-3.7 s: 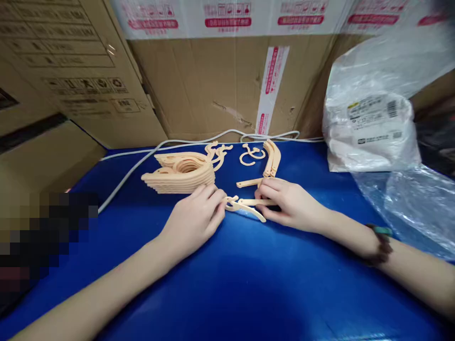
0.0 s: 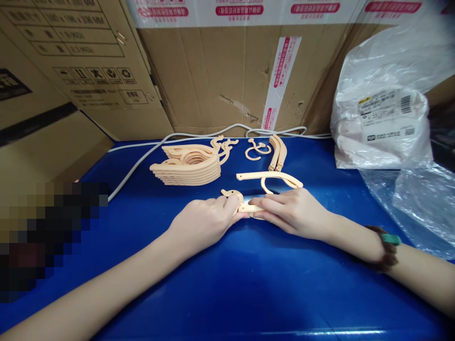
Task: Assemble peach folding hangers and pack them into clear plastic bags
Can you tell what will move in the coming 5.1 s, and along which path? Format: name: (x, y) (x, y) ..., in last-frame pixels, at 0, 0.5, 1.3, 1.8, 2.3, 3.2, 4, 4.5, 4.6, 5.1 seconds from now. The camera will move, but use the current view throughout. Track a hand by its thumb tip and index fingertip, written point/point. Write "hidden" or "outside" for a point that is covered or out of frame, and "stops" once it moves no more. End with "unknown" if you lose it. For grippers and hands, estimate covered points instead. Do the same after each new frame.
peach folding hanger: (270, 187) (267, 191) (266, 188) (263, 184) (262, 195) (273, 191) (272, 187) (272, 189) (272, 189) (267, 195)
small peach hanger arm extension: (240, 204) (239, 202) (238, 204) (245, 212) (245, 213) (241, 184) (249, 195) (250, 203) (250, 205) (252, 213)
left hand: (248, 215)/(233, 202) (245, 214)/(232, 207) (241, 222)/(229, 223) (232, 206)/(232, 202) (231, 214)/(236, 210) (229, 208)/(242, 210) (226, 204)/(234, 198) (233, 205)/(232, 200) (232, 205)/(232, 200) (235, 209)/(236, 203)
right hand: (259, 215)/(253, 207) (258, 216)/(254, 217) (259, 221)/(252, 211) (272, 193)/(272, 195) (268, 192)/(265, 193) (278, 176)/(264, 176) (272, 179)/(271, 180) (271, 182)/(273, 185) (271, 183)/(273, 186) (268, 193)/(271, 196)

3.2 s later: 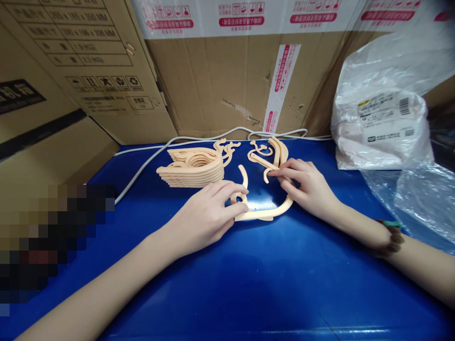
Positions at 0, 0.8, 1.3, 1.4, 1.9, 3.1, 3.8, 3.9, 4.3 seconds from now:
peach folding hanger: (276, 192) (275, 188) (275, 190) (275, 190) (270, 196) (256, 213) (236, 211) stops
small peach hanger arm extension: (245, 186) (253, 196) (254, 204) (254, 205) (256, 214) (246, 213) (231, 197) (231, 197) hidden
small peach hanger arm extension: hidden hidden hidden hidden hidden hidden hidden (260, 201) (275, 204)
left hand: (234, 209)/(246, 211) (231, 205)/(238, 199) (237, 206)/(237, 201) (237, 206)/(236, 201) (240, 210)/(240, 204) (228, 199)/(226, 205) (230, 205)/(231, 200) (228, 203)/(230, 200) (232, 202)/(237, 203)
right hand: (281, 177)/(267, 177) (275, 180)/(274, 182) (274, 183)/(276, 186) (274, 184)/(276, 187) (271, 193)/(275, 197) (262, 225)/(259, 214) (261, 225)/(239, 208) (263, 216)/(240, 204) (289, 200)/(268, 192)

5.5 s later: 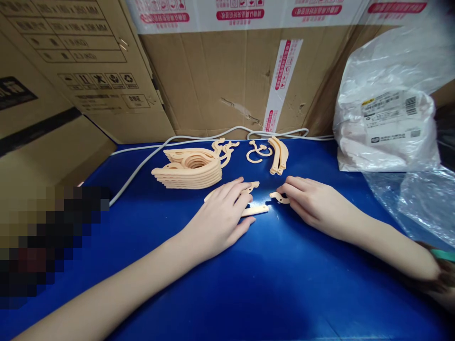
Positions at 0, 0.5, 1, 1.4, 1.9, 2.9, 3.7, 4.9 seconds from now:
peach folding hanger: (233, 199) (234, 198) (237, 199) (238, 199) (238, 200) (239, 202) (239, 205) (243, 210)
small peach hanger arm extension: (282, 199) (276, 200) (278, 202) (283, 203) (282, 207) (283, 215) (285, 218) (289, 226)
left hand: (253, 217)/(252, 204) (252, 214)/(252, 210) (255, 216)/(254, 215) (255, 215)/(259, 212) (256, 218)/(256, 216) (256, 220)/(260, 218) (257, 223)/(255, 223) (259, 226)/(258, 225)
right hand: (285, 197)/(279, 199) (277, 204)/(271, 203) (275, 206)/(277, 218) (274, 217)/(276, 221) (278, 214)/(267, 212) (278, 217)/(274, 208) (278, 220)/(291, 225) (278, 226)/(297, 234)

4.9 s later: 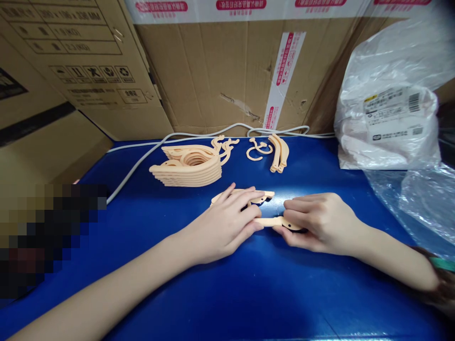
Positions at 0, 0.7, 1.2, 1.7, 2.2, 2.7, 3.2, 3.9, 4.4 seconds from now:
peach folding hanger: (243, 208) (244, 216) (244, 215) (243, 220) (244, 218) (250, 211) (259, 212) (265, 214) (264, 206)
small peach hanger arm extension: (290, 224) (295, 216) (277, 209) (266, 240) (268, 238) (266, 214) (267, 213) (255, 219) (252, 214)
left hand: (259, 224)/(258, 223) (252, 213)/(254, 194) (251, 211)/(253, 195) (252, 211)/(250, 194) (250, 212)/(250, 195) (250, 211)/(259, 198) (240, 201)/(261, 187) (264, 248)/(259, 184) (259, 228)/(264, 184)
right hand: (278, 225)/(298, 232) (277, 263)/(284, 239) (276, 224)/(280, 210) (269, 284)/(268, 243) (272, 250)/(260, 240) (276, 223)/(265, 218) (280, 202)/(271, 198) (269, 241)/(259, 185) (278, 199)/(283, 206)

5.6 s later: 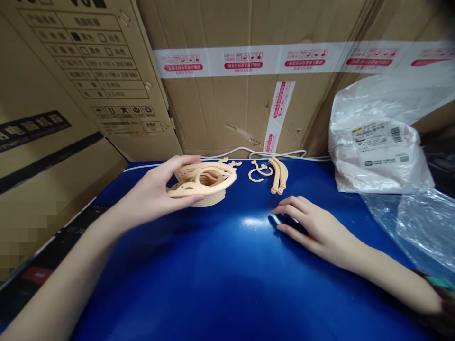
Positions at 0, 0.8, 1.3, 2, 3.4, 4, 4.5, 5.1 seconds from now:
peach folding hanger: (204, 179) (195, 180) stops
left hand: (205, 195)/(202, 160) (192, 195)/(192, 160) (188, 194)/(189, 166) (189, 192)/(188, 166) (190, 194)/(189, 165) (190, 194)/(191, 166) (187, 196)/(190, 165) (182, 197)/(182, 163)

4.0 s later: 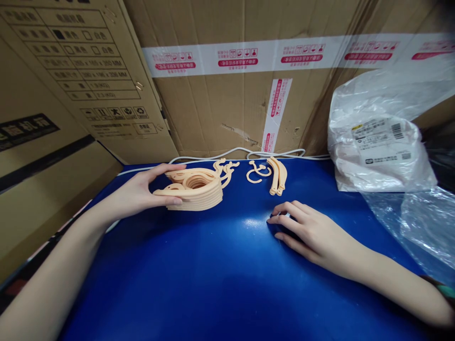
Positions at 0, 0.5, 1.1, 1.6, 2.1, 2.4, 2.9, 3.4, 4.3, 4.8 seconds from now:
bunch of small peach hanger parts: (227, 173) (227, 173) (227, 173) (227, 173) (227, 173) (227, 173) (227, 173) (227, 173) (230, 176) (236, 192)
left hand: (185, 198)/(186, 168) (182, 201)/(185, 167) (177, 201)/(177, 165) (176, 200)/(177, 166) (174, 203)/(174, 163) (177, 204)/(175, 163) (176, 199)/(177, 165) (217, 204)/(224, 168) (253, 257)/(260, 238) (251, 255)/(260, 254)
right hand: (279, 232)/(270, 228) (280, 232)/(270, 227) (279, 233)/(270, 228) (280, 233)/(270, 227) (280, 233)/(270, 227) (280, 233)/(270, 227) (280, 234)/(270, 228) (273, 223)/(263, 215) (232, 175)/(233, 176) (241, 203)/(245, 198)

